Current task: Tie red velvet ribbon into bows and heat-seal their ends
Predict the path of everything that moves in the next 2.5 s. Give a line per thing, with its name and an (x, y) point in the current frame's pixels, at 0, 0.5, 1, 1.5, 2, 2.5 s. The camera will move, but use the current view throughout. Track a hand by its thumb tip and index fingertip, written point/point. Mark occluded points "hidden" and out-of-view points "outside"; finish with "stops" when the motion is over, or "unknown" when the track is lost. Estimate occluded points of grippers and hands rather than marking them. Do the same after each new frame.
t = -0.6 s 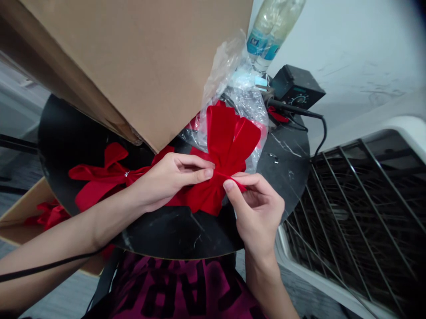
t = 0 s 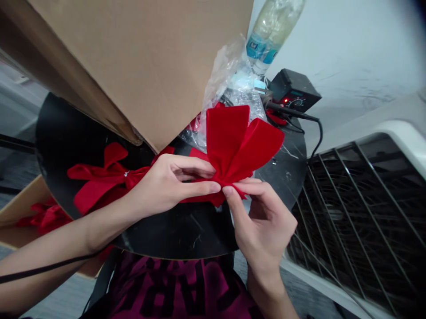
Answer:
red velvet ribbon bow: (222, 183) (221, 198) (212, 193) (201, 174) (209, 179) (207, 187)
left hand: (218, 195)/(218, 177) (217, 179)/(210, 195) (214, 196)/(209, 189) (206, 176)/(208, 162) (212, 181)/(209, 168) (215, 192)/(207, 164)
right hand: (227, 190)/(230, 190) (230, 213)/(222, 210) (225, 215)/(217, 209) (223, 266)/(207, 262) (236, 201)/(215, 198) (220, 190)/(210, 186)

